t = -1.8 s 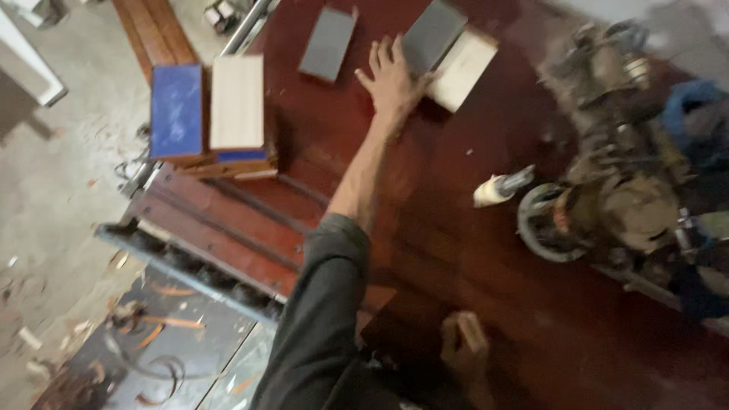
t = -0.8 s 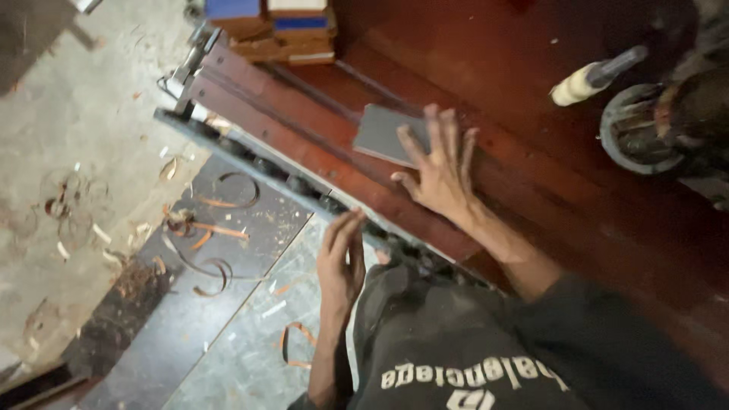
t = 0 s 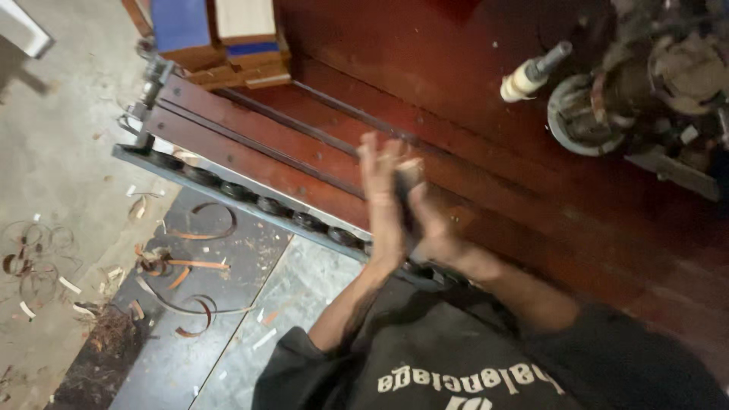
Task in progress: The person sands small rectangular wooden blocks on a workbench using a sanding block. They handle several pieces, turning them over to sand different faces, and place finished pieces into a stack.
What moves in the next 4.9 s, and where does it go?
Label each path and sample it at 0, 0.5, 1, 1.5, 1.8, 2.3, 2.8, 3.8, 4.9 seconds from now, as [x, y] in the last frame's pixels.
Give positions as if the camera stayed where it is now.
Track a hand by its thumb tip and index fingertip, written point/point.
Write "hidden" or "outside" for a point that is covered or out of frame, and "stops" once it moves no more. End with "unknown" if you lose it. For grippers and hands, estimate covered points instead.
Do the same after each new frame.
gray rectangular wooden block: [408, 191] [518, 161] [515, 180] [512, 201] [535, 202] [560, 225] [511, 144] [490, 130] [482, 109]
left hand: [379, 187]/[375, 146] [503, 239]/[520, 235] [439, 168]/[440, 142] [377, 122]/[365, 98] [484, 195]/[493, 176] [519, 154]/[518, 131] [481, 110]/[482, 84] [473, 135]/[471, 103] [474, 138]/[495, 76]
right hand: [425, 189]/[396, 163] [516, 183]/[528, 141] [383, 208]/[382, 165] [436, 226]/[449, 180] [495, 206]/[513, 169] [525, 232]/[547, 208] [473, 156]/[487, 137] [500, 163]/[486, 154] [573, 286]/[583, 244]

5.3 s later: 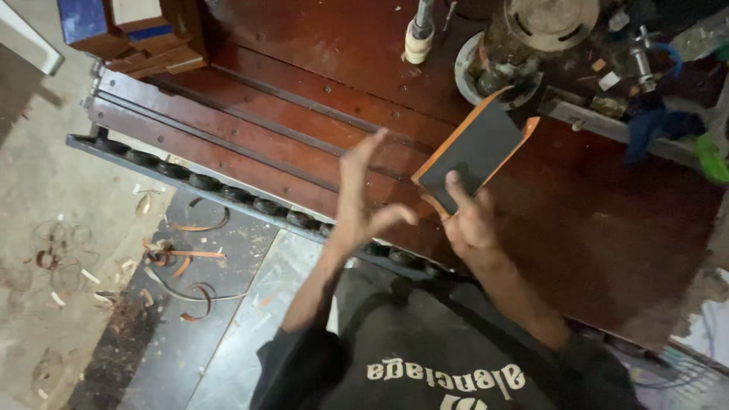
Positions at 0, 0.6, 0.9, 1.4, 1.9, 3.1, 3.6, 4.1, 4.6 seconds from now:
gray rectangular wooden block: [474, 154] [403, 196] [388, 196] [386, 213] [382, 181] [416, 206] [456, 218] [419, 211] [411, 208]
left hand: [437, 209]/[398, 127] [420, 210]/[414, 174] [517, 235]/[519, 160] [336, 145]/[393, 121] [244, 200]/[258, 130] [526, 230]/[519, 130] [551, 305]/[586, 185] [553, 243]/[560, 161] [538, 245]/[534, 187]
right hand: [448, 176]/[441, 166] [425, 206]/[440, 181] [411, 213]/[420, 194] [409, 218]/[424, 216] [382, 198]/[389, 169] [414, 207]/[418, 182] [625, 196]/[589, 112] [441, 224]/[452, 201] [447, 241]/[455, 204]

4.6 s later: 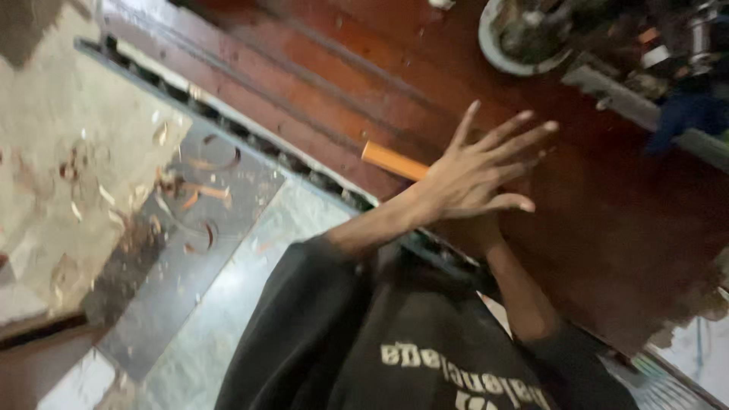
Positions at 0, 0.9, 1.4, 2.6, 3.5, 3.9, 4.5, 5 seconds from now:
gray rectangular wooden block: [408, 169] [445, 306] [431, 187] [427, 182] [430, 179] [417, 188] [409, 284] [422, 273]
left hand: [530, 218]/[537, 157] [425, 266]/[428, 267] [446, 148]/[445, 118] [580, 256]/[594, 139] [527, 234]/[550, 160] [515, 244]/[530, 203] [337, 322]/[387, 239] [388, 227]/[383, 232]
right hand: [441, 210]/[455, 173] [449, 324]/[462, 282] [440, 199]/[456, 186] [439, 200]/[455, 187] [438, 212]/[460, 191] [439, 235]/[471, 201] [442, 311]/[436, 260] [436, 290]/[445, 253]

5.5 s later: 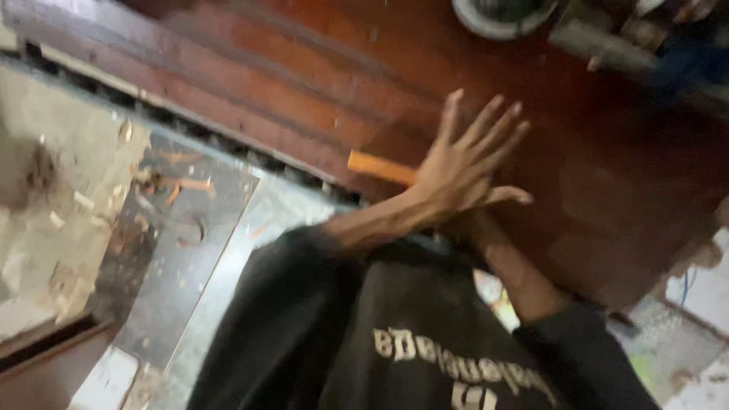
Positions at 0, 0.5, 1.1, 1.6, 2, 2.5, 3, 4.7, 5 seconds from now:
gray rectangular wooden block: [399, 173] [553, 249] [559, 241] [528, 276] outside [499, 243] [590, 256] hidden outside
left hand: [517, 205]/[519, 121] [537, 216]/[571, 72] [468, 130]/[468, 74] [567, 231]/[559, 180] [420, 355]/[455, 295] [432, 132]/[425, 121] [579, 235]/[601, 166] unknown
right hand: [423, 202]/[433, 178] [462, 202]/[473, 180] [464, 178]/[478, 163] [447, 221]/[462, 193] [453, 331]/[456, 277] [460, 214]/[480, 199] [450, 212]/[474, 193] [352, 145]/[354, 138] [353, 153]/[356, 153]

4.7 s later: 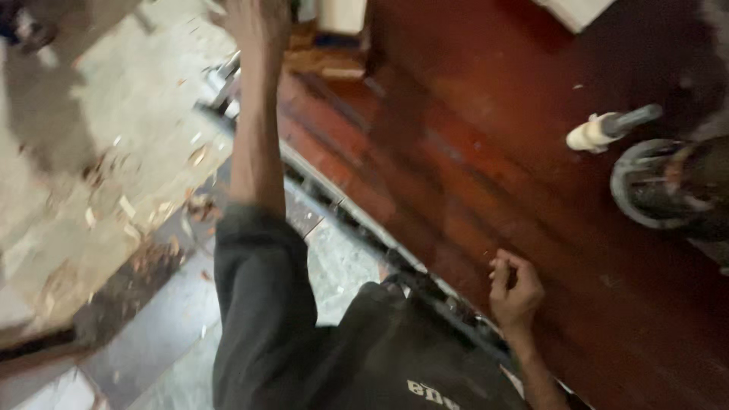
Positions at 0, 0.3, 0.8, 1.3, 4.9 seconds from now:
dark brown rectangular wooden block: hidden outside outside [499, 140] [470, 231]
right hand: [500, 263]/[499, 255] [490, 266]/[489, 266] [493, 249]/[493, 238] [534, 168]/[484, 133] [460, 252]/[476, 237]

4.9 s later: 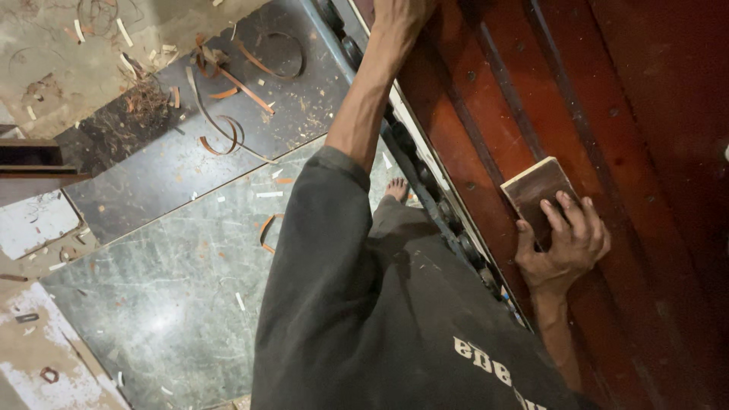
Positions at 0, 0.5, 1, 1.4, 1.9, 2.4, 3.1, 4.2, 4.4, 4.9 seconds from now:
dark brown rectangular wooden block: [547, 203] [547, 203] [543, 205] [540, 204] [542, 201] [551, 198] [617, 207] [666, 226] [663, 252] [663, 259]
right hand: [519, 220]/[542, 207] [520, 220]/[545, 206] [518, 219]/[543, 204] [516, 218]/[539, 204] [515, 218]/[539, 203] [526, 217]/[561, 193] [681, 210]/[620, 177] [629, 234]/[671, 218] [631, 252]/[674, 236] [618, 246]/[658, 239]

